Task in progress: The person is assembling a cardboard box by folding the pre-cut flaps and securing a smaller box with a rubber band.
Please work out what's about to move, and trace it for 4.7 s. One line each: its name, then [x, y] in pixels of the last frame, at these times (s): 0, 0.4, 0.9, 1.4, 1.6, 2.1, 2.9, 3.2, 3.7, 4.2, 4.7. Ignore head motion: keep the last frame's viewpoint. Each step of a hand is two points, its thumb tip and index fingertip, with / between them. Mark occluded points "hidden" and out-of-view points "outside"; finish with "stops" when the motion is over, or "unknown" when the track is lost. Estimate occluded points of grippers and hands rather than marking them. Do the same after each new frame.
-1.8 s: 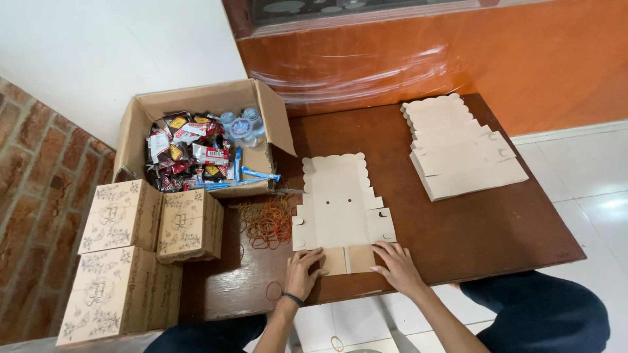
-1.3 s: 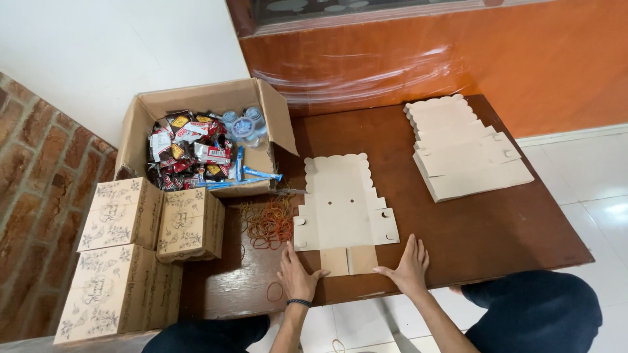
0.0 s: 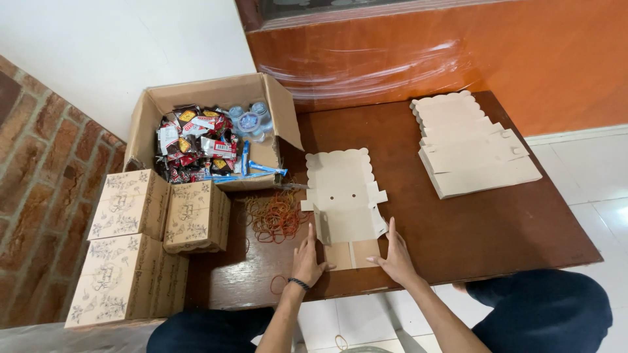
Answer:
scalloped cardboard box blank: [344, 210] [345, 210] [347, 208] [347, 209] [346, 208] [345, 207] [346, 212] [347, 222] stops
left hand: [334, 266]/[308, 224] [334, 266]/[320, 217] [333, 263]/[323, 210] [331, 262]/[326, 211] [332, 264]/[326, 211] [335, 268]/[326, 216] [335, 270]/[329, 232] [335, 283]/[330, 244] [332, 266]/[330, 251] [332, 247]/[321, 240] [329, 245]/[301, 229]
right hand: [368, 259]/[393, 218] [366, 261]/[383, 218] [364, 265]/[369, 206] [364, 265]/[367, 207] [364, 264]/[366, 209] [365, 262]/[358, 224] [367, 265]/[368, 226] [372, 278]/[372, 236] [370, 271]/[372, 243] [371, 243]/[388, 224] [369, 242]/[394, 220]

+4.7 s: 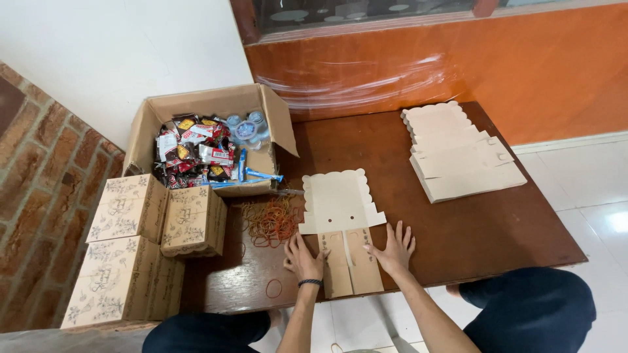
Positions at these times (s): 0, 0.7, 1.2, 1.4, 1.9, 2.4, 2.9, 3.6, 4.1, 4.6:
left hand: [324, 249]/[296, 233] [328, 250]/[307, 224] [329, 253]/[313, 213] [328, 250]/[314, 209] [325, 250]/[314, 209] [328, 254]/[316, 214] [329, 252]/[318, 220] [329, 252]/[321, 234] [325, 258]/[320, 242] [337, 278]/[315, 259]
right hand: [363, 245]/[388, 224] [363, 244]/[375, 220] [359, 248]/[367, 209] [358, 252]/[364, 203] [359, 252]/[361, 203] [358, 252]/[361, 207] [360, 249]/[358, 217] [362, 251]/[361, 230] [372, 254]/[371, 237] [370, 266]/[384, 253]

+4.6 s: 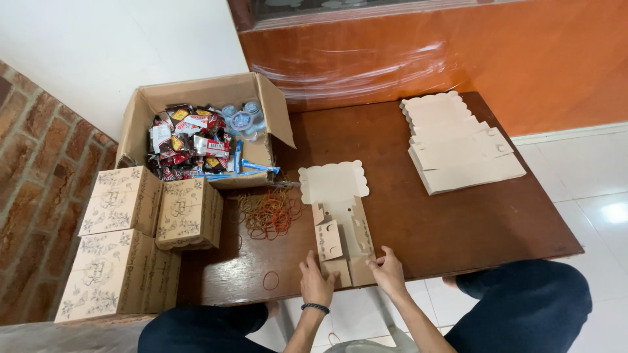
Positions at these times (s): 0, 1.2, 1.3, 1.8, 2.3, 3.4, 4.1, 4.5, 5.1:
scalloped cardboard box blank: [339, 222] [340, 244] [341, 244] [340, 241] [340, 237] [343, 250] stops
left hand: [335, 271]/[313, 252] [324, 272]/[320, 278] [322, 264]/[318, 272] [316, 244]/[305, 233] [316, 234]/[315, 235] [319, 241]/[311, 215] [318, 239]/[316, 201] [319, 239]/[315, 198] [318, 243]/[317, 211]
right hand: [368, 259]/[382, 246] [368, 270]/[369, 271] [366, 264]/[369, 269] [364, 246]/[372, 239] [362, 232]/[358, 231] [353, 244]/[362, 210] [356, 249]/[355, 195] [354, 249]/[355, 195] [354, 249]/[360, 207]

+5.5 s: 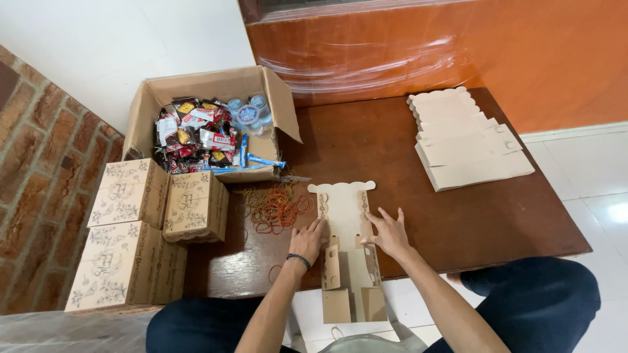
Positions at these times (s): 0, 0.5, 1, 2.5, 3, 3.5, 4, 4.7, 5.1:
scalloped cardboard box blank: [347, 247] [348, 249] [348, 243] [344, 214] stops
left hand: [326, 241]/[324, 220] [325, 243]/[325, 227] [322, 235]/[324, 219] [343, 297]/[340, 260] [348, 292]/[347, 265] [350, 291]/[355, 263] [346, 285]/[350, 260] [343, 289]/[342, 258] [345, 287]/[343, 253]
right hand: [362, 242]/[366, 215] [362, 243]/[366, 223] [362, 236]/[365, 216] [373, 292]/[377, 260] [368, 277]/[367, 263] [364, 282]/[358, 255] [368, 274]/[366, 259] [375, 285]/[371, 255] [370, 288]/[371, 255]

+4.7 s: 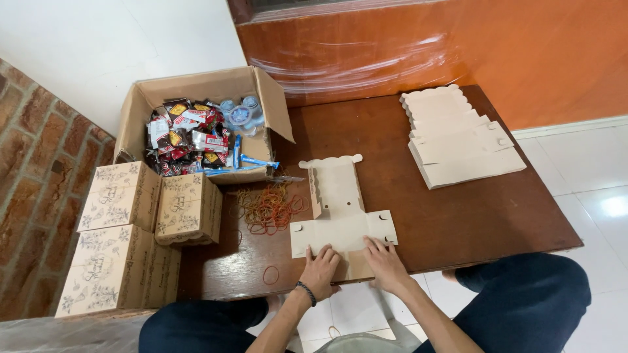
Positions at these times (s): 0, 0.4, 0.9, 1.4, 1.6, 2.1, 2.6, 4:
left hand: [340, 291]/[338, 260] [341, 289]/[339, 255] [341, 277]/[339, 261] [335, 256]/[339, 261] [340, 262]/[341, 257] [326, 272]/[336, 259] [329, 258]/[333, 255] [327, 251]/[316, 238]
right hand: [371, 286]/[367, 256] [367, 290]/[367, 256] [363, 286]/[370, 263] [363, 283]/[361, 252] [374, 271]/[360, 252] [379, 263]/[361, 251] [367, 253]/[367, 253] [367, 246]/[374, 247]

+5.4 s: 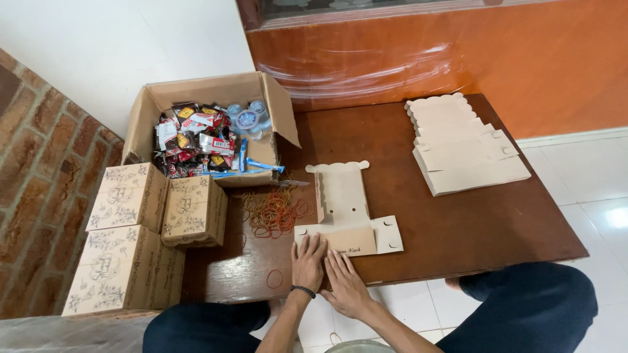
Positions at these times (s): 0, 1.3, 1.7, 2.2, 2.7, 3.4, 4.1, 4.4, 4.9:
right hand: [318, 289]/[324, 256] [340, 274]/[353, 245] [349, 265]/[367, 239] [349, 260]/[369, 236] [346, 247]/[348, 225] [320, 225]/[320, 210] [328, 216]/[331, 196] [345, 208]/[353, 188] [347, 202]/[357, 185]

